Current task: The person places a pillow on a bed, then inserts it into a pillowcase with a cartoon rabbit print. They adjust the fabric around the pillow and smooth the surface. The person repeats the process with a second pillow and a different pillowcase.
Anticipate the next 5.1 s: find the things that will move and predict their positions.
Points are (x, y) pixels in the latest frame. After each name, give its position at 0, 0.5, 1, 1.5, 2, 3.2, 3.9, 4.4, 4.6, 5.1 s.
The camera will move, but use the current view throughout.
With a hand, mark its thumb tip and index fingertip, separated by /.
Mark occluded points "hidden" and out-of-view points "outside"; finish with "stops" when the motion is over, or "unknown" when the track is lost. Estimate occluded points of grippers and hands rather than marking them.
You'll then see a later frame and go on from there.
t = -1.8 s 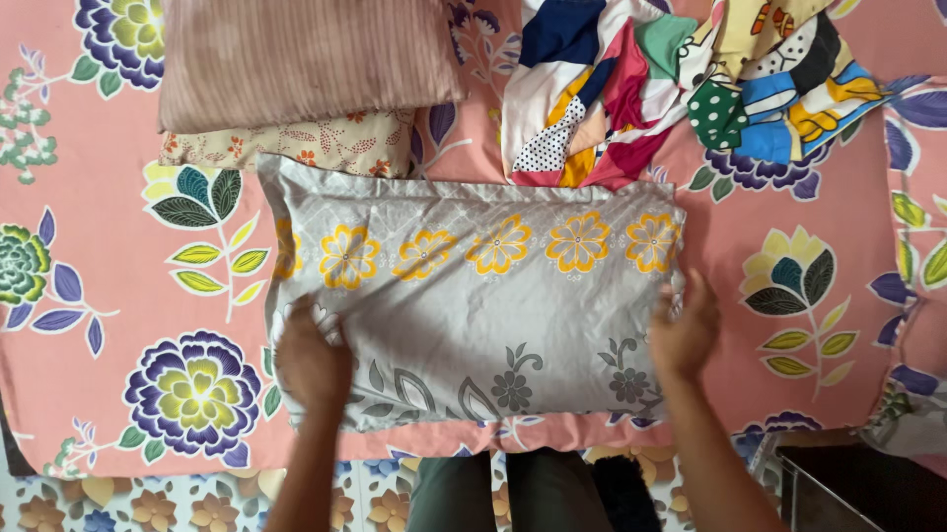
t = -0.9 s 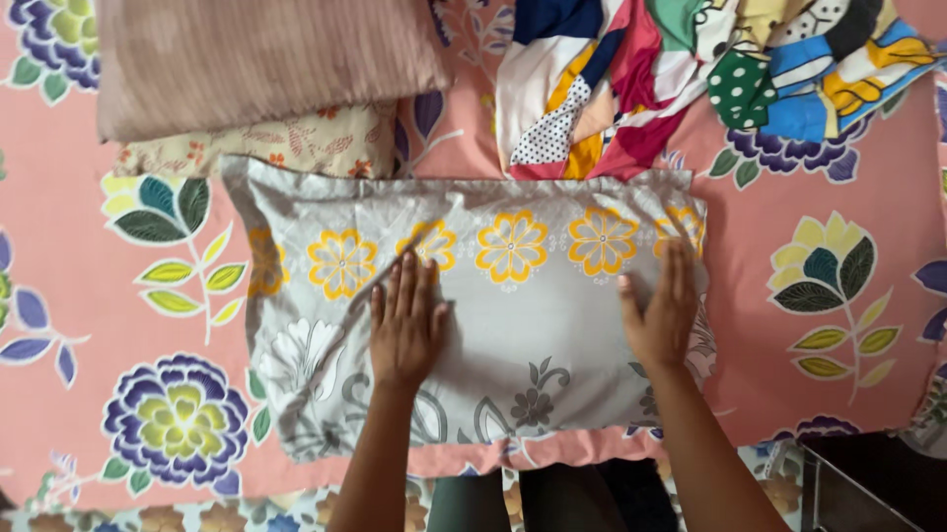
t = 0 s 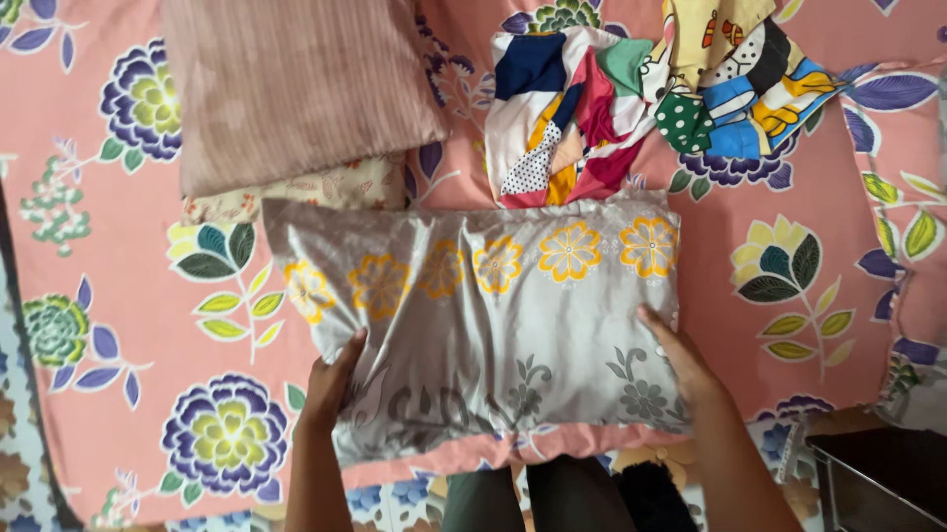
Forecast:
grey pillow with yellow flowers: (488, 322) (496, 322) (492, 313) (508, 314) (513, 420) hidden hidden hidden hidden hidden
left hand: (356, 335)/(356, 353) (343, 335)/(319, 351) (341, 330)/(329, 352) (347, 331)/(348, 357) (371, 379)/(351, 368) unknown
right hand: (652, 312)/(662, 309) (673, 309)/(635, 308) (717, 296)/(687, 296) (671, 291)/(673, 307) (682, 371)/(689, 343) outside outside unknown

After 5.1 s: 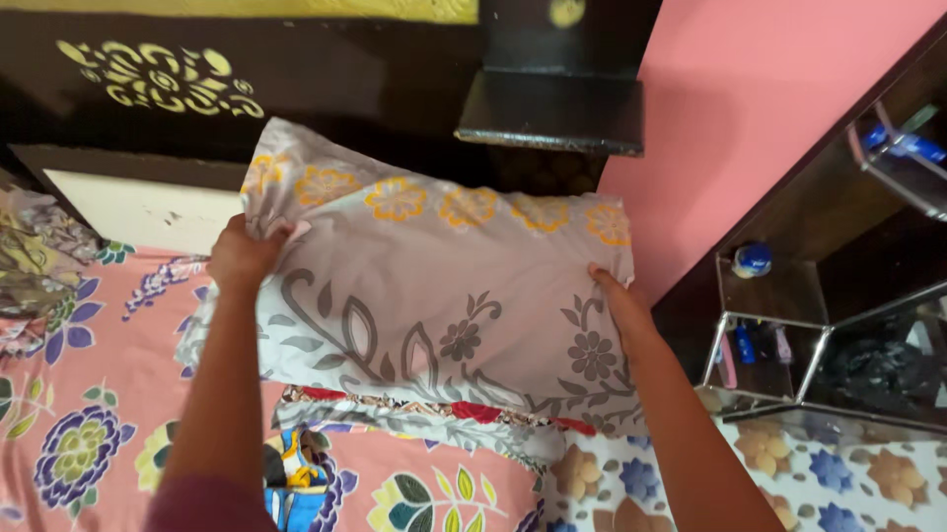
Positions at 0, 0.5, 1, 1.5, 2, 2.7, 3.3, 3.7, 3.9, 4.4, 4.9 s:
grey pillow with yellow flowers: (436, 288) (431, 274) (441, 248) stops
left hand: (295, 227)/(257, 224) (367, 321)/(349, 302) (379, 412)/(369, 403) outside outside unknown
right hand: (593, 268)/(598, 274) (534, 309)/(564, 268) (550, 350)/(571, 295) (601, 331)/(584, 315) (576, 440)/(547, 435) outside outside outside outside outside outside

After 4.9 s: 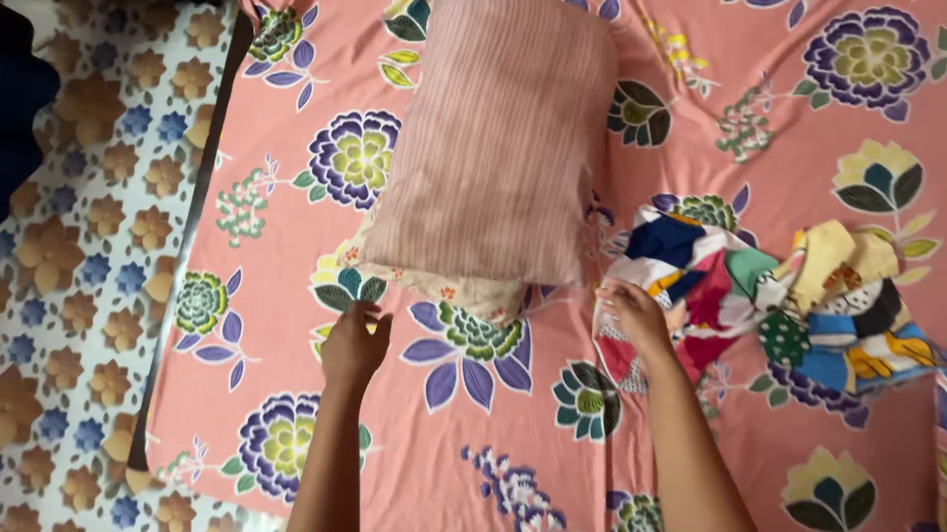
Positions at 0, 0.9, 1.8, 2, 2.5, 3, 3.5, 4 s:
pink striped pillow: (496, 140) (498, 174) (607, 517) (599, 498) (588, 483) stops
left hand: (386, 315)/(371, 311) (431, 221)/(404, 228) outside/(502, 512) outside/(498, 504) outside outside outside outside
right hand: (614, 291)/(610, 282) (577, 193)/(598, 188) outside outside outside outside outside outside

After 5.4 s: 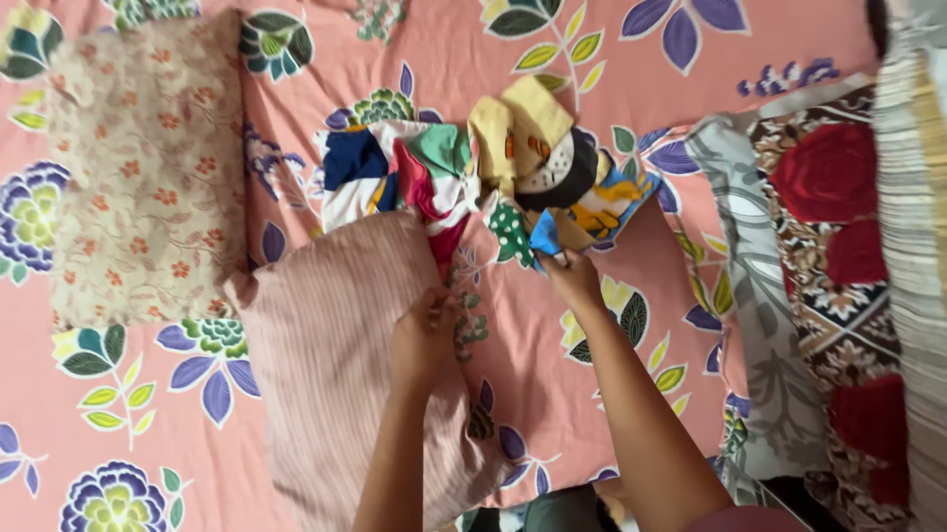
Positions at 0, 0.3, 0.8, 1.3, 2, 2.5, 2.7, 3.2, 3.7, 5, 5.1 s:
yellow and blue cartoon rabbit pillowcase: (555, 177) (560, 253) (556, 444) (574, 500) (523, 496) (533, 525) (493, 507) (481, 416) outside outside outside
left hand: (450, 300)/(453, 296) (477, 382)/(480, 363) outside/(504, 514) outside outside outside outside outside outside outside outside
right hand: (539, 256)/(543, 259) (547, 316)/(548, 319) (560, 501)/(552, 470) outside outside outside outside (834, 515)/(810, 452) outside outside outside

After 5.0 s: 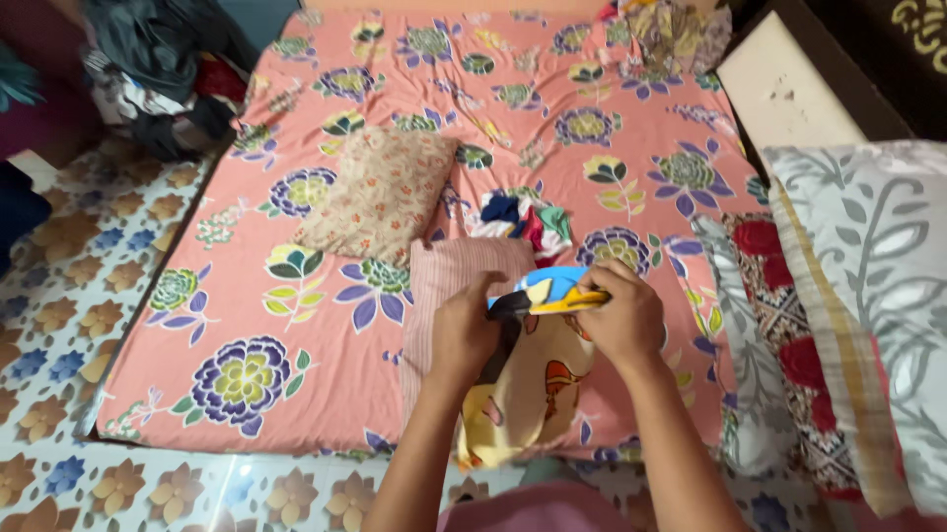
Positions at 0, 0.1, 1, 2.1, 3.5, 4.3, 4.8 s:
yellow and blue cartoon rabbit pillowcase: (530, 355) (541, 341) (708, 297) (642, 269) (513, 332) (470, 320) (466, 268)
left hand: (496, 313)/(503, 280) (478, 297)/(487, 274) (686, 263)/(674, 223) (487, 248)/(465, 239) (347, 297)/(380, 327) (303, 307)/(354, 295) (362, 275)/(352, 260)
right hand: (587, 293)/(588, 288) (611, 283)/(614, 278) (680, 241)/(686, 229) (769, 215)/(766, 228) (672, 304)/(646, 337) (605, 283)/(594, 274) (568, 196)/(565, 203)

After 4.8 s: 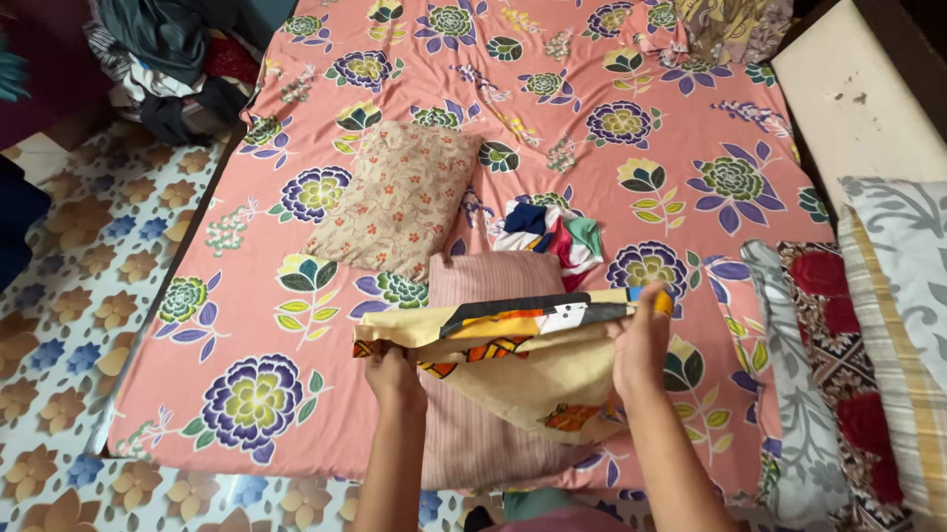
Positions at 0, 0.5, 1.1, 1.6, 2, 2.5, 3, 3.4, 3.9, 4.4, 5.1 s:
pink striped pillow: (488, 392) (488, 392) (488, 392) (488, 392) (488, 392) (488, 392) (488, 392) (488, 392) (494, 354) (490, 351) (503, 346)
yellow and blue cartoon rabbit pillowcase: (518, 352) (530, 277) (520, 247) (514, 209) (519, 159) (512, 98) (516, 185) (523, 194) (532, 212) (525, 212) (524, 204)
left hand: (398, 344)/(387, 324) (404, 260)/(401, 257) (409, 218)/(421, 217) (426, 159)/(434, 177) (443, 107)/(455, 119) (451, 82)/(456, 85) (457, 187)/(461, 199) (459, 206)/(461, 218) (459, 244)/(459, 254) (450, 243)/(452, 254) (440, 240)/(452, 247)
right hand: (649, 288)/(640, 284) (591, 251)/(601, 236) (595, 220)/(577, 227) (578, 174)/(553, 191) (579, 122)/(564, 135) (583, 118)/(575, 122) (565, 233)/(561, 244) (567, 242)/(562, 254) (575, 253)/(560, 260) (572, 242)/(562, 247) (575, 234)/(560, 252)

